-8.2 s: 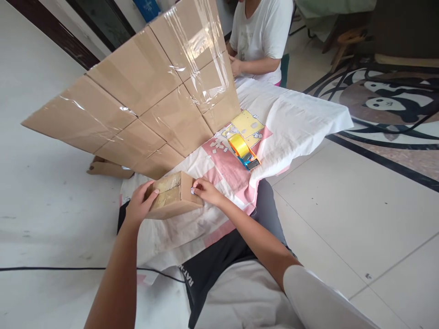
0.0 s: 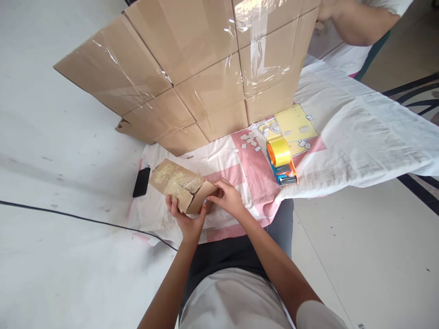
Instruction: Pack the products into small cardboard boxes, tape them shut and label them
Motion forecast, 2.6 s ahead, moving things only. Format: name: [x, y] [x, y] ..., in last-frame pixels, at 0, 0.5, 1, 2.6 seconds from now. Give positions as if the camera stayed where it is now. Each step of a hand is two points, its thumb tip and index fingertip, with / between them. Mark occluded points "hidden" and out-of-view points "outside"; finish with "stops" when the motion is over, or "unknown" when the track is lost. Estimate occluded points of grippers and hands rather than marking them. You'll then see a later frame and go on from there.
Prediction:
small taped cardboard box: [182, 186] [180, 186] [174, 186] [324, 67]
right hand: [207, 199]/[210, 188] [208, 198]/[209, 187] [204, 216]/[212, 180] [319, 106]/[325, 104]

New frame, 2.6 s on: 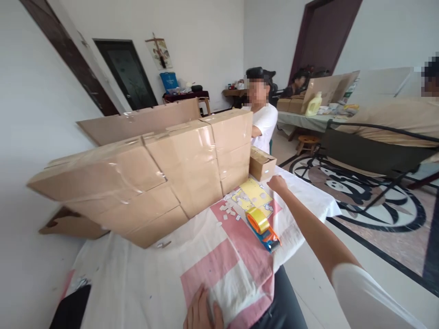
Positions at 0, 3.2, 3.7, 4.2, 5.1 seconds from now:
small cardboard box with open flaps: hidden [225, 309] [201, 310] [209, 293] [201, 304]
white plastic product packet: hidden [182, 298] [178, 287] [208, 323] [213, 295]
left hand: [212, 301]/[210, 290] [158, 326]/[178, 290] [160, 304]/[168, 270] outside/[195, 305] [204, 308]/[211, 283]
right hand: [268, 183]/[269, 181] [262, 238]/[256, 228] [236, 261]/[226, 243] [220, 244]/[217, 247] [220, 240]/[214, 243]

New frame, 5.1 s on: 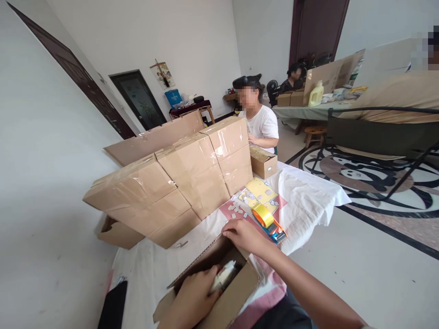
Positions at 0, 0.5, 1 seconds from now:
small cardboard box with open flaps: [213, 285] [222, 277] [221, 277]
left hand: [215, 289]/[221, 271] [217, 291]/[224, 272] [197, 287]/[208, 270]
right hand: [225, 233]/[220, 236] [226, 241]/[222, 243] [232, 238]/[225, 232]

